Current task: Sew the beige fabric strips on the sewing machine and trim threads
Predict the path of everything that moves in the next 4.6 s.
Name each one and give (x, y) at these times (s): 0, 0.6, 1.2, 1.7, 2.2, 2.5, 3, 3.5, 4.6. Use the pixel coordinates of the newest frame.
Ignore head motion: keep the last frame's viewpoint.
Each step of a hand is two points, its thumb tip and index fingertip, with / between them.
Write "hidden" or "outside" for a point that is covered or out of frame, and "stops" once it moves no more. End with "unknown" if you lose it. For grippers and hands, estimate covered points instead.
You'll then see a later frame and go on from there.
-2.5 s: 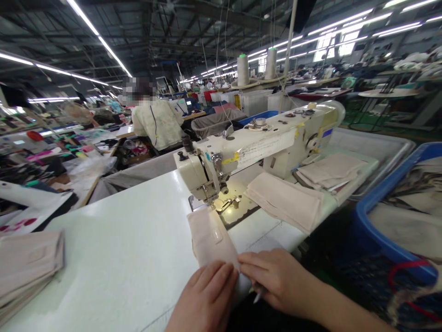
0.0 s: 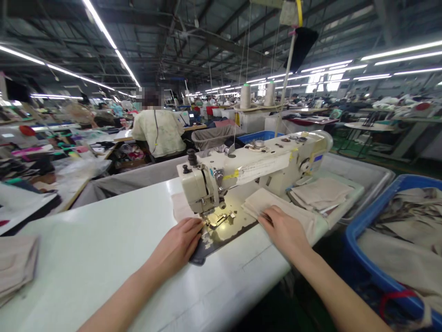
beige fabric strip: (182, 208) (161, 222) stops
beige fabric strip: (278, 205) (287, 219) outside (218, 285) (213, 285) (213, 283) (210, 278) (209, 277) (206, 261)
dark thread snips: (266, 219) (322, 242) (266, 262) (276, 284) (265, 319) (258, 317) (250, 321) (249, 319) (246, 324)
left hand: (202, 234)/(209, 226) (198, 267)/(208, 250) (253, 306)/(234, 316) (205, 235)/(200, 240) (205, 227)/(206, 232) (205, 228)/(201, 234) (202, 224)/(198, 232) (201, 223)/(198, 231) (219, 312)/(229, 292)
right hand: (262, 217)/(265, 220) (296, 229)/(300, 229) (241, 265)/(246, 272) (258, 294)/(261, 294) (258, 306)/(242, 311) (251, 306)/(243, 311) (247, 313)/(241, 312) (248, 313)/(241, 311) (242, 313)/(231, 301)

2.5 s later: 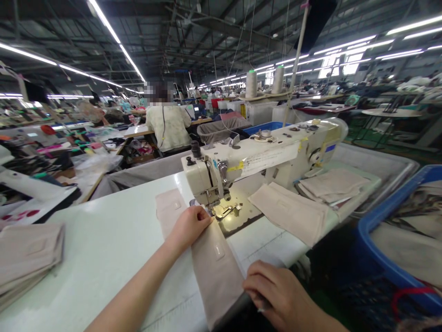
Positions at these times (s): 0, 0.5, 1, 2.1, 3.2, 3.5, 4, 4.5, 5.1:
beige fabric strip: (217, 270) (215, 265) (214, 264) (210, 249) (206, 231) (204, 226) (199, 216) (194, 207) (188, 200)
beige fabric strip: (288, 211) (288, 211) (288, 211) (288, 211) (288, 211) (288, 211) (287, 204) (282, 199) (289, 187)
dark thread snips: (261, 302) (253, 305) (252, 304) (250, 308) (235, 262) (257, 228) (274, 215) (294, 208) (315, 208)
left hand: (210, 219)/(206, 224) (207, 215)/(203, 222) (206, 214)/(203, 222) (223, 296)/(233, 278) (222, 272)/(234, 256) (219, 262)/(230, 246) (214, 247)/(223, 233) (211, 234)/(219, 226) (207, 222)/(214, 217)
right hand: (254, 292)/(247, 296) (251, 298)/(245, 297) (251, 298)/(245, 296) (246, 298)/(235, 287) (236, 261)/(229, 259) (257, 227)/(251, 227) (273, 212)/(269, 212) (287, 203)/(282, 200) (308, 199)/(301, 194)

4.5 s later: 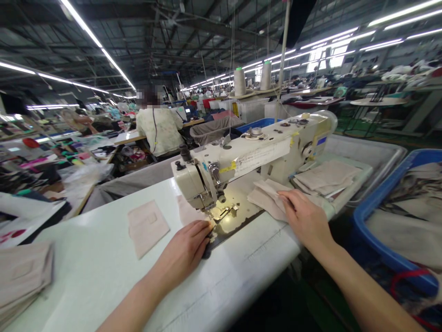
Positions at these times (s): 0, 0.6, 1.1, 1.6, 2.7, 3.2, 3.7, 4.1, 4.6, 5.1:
beige fabric strip: (189, 212) (182, 206) (178, 203) (141, 232) stops
beige fabric strip: (278, 196) (285, 183) (293, 205) (219, 266) (216, 271) (216, 270) (212, 268) (211, 264) (207, 252) (203, 240)
dark thread snips: (290, 204) (311, 202) (341, 206) (249, 317) (264, 306) (257, 310) (252, 310) (257, 316) (250, 296) (257, 229)
left hand: (209, 238)/(217, 229) (204, 226)/(212, 220) (204, 228)/(208, 217) unknown
right hand: (283, 200)/(278, 197) (303, 194)/(296, 190) (316, 196)/(308, 197) (240, 289)/(233, 283) (258, 291)/(244, 296) (255, 295)/(246, 298) (249, 296)/(241, 294) (254, 300)/(238, 294) (250, 291)/(231, 281) (259, 233)/(248, 226)

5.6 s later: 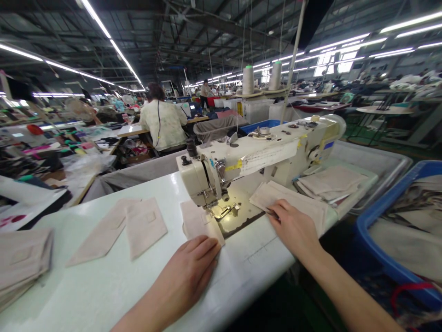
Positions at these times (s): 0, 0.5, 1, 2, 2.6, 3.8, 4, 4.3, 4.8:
beige fabric strip: (200, 226) (195, 216) (190, 208) (183, 199) (170, 211) (173, 220) stops
beige fabric strip: (289, 202) (290, 189) (291, 190) (314, 183) (287, 205) (249, 293) (242, 300) (249, 270) (233, 283)
dark thread snips: (272, 213) (312, 205) (316, 203) (354, 197) hidden (300, 226) (287, 239) (303, 222) (294, 275)
left hand: (215, 261)/(228, 247) (210, 248)/(220, 240) (205, 235)/(215, 229) (203, 224)/(211, 216) (193, 240)/(194, 234) (251, 269)/(239, 283) (248, 276)/(233, 291) (237, 254)/(221, 270) (212, 232)/(210, 237)
right hand: (271, 213)/(269, 213) (303, 196)/(299, 194) (297, 196)/(293, 196) (345, 186)/(340, 182) (310, 195)/(305, 194) (273, 223)/(276, 236) (262, 239)/(259, 238) (273, 220)/(270, 226) (270, 282)/(279, 291)

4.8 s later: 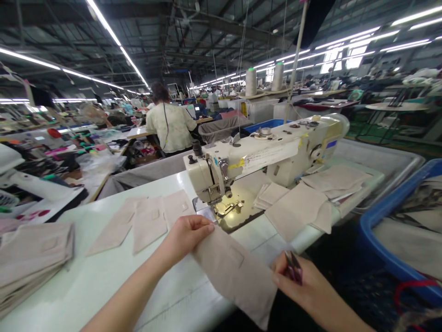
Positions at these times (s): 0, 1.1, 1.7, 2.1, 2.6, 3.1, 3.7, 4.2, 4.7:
beige fabric strip: (235, 271) (219, 260) (217, 258) (216, 256) (213, 242) (210, 234) (206, 219) (200, 208) (194, 200)
beige fabric strip: (296, 210) (296, 210) (296, 210) (296, 210) (296, 210) (296, 210) (296, 210) (301, 202) (310, 195)
dark thread snips: (294, 267) (254, 304) (250, 301) (246, 293) (256, 303) (243, 275) (252, 235) (269, 217) (284, 212)
left hand: (216, 226)/(214, 231) (210, 213)/(207, 220) (210, 210)/(207, 218) (206, 208)/(205, 216) (227, 286)/(240, 277) (224, 279)/(239, 263) (220, 253)/(232, 241) (213, 236)/(224, 229) (211, 222)/(218, 220)
right hand: (270, 273)/(279, 282) (255, 289)/(247, 290) (252, 289)/(245, 287) (249, 286)/(243, 283) (253, 289)/(237, 278) (246, 270)/(232, 265) (256, 236)/(245, 231) (278, 217)/(263, 209) (283, 209)/(276, 209)

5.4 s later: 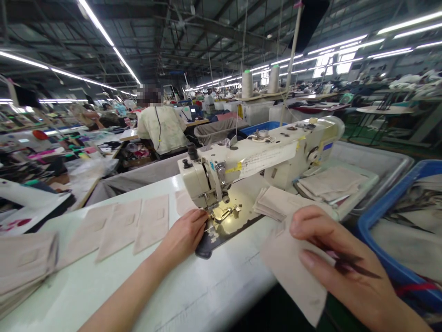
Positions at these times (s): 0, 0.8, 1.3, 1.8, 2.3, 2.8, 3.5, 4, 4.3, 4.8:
beige fabric strip: (184, 202) (181, 214) stops
beige fabric strip: (296, 267) (272, 298) (260, 281) (229, 276) (222, 277) (215, 270) (212, 267) (209, 250) (209, 253) (205, 237)
dark thread snips: (352, 266) (305, 242) (312, 234) (278, 292) (268, 308) (251, 308) (245, 303) (248, 311) (245, 302) (234, 271)
left hand: (207, 224)/(213, 220) (246, 283)/(250, 257) (241, 277)/(232, 279) (212, 222)/(209, 231) (207, 223)/(206, 229) (206, 216)/(204, 225) (204, 212)/(201, 221) (216, 286)/(226, 279) (221, 303)/(238, 283) (220, 278)/(233, 262)
right hand: (303, 246)/(295, 239) (274, 259)/(260, 228) (284, 246)/(281, 241) (263, 290)/(260, 290) (261, 296)/(254, 303) (252, 305)/(244, 299) (244, 304)/(242, 296) (254, 307)/(234, 290) (251, 299)/(231, 283) (240, 269)/(227, 263)

